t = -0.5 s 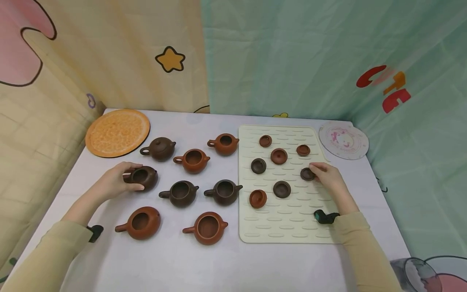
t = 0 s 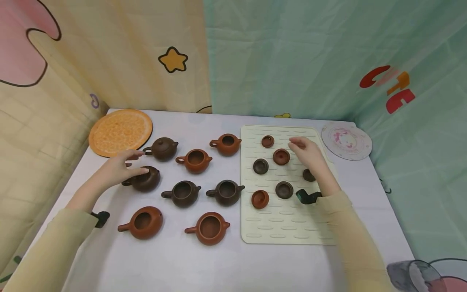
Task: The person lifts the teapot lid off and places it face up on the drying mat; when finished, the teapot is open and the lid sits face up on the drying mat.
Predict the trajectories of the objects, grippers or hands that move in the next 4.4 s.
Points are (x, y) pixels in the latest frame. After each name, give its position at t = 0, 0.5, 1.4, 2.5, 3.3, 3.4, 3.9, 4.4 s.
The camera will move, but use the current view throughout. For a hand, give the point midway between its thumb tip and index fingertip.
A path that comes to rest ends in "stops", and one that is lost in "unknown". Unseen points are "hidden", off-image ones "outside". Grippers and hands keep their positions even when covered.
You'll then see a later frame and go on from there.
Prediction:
dark brown teapot lid: (164, 145) (164, 145) (158, 147) (176, 126) (306, 165) (310, 169) (316, 191) (318, 199)
left hand: (144, 163) (158, 148) (159, 153) stops
right hand: (289, 141) (201, 135) (156, 145) (180, 123) (311, 157) (315, 160) (315, 184) (320, 192)

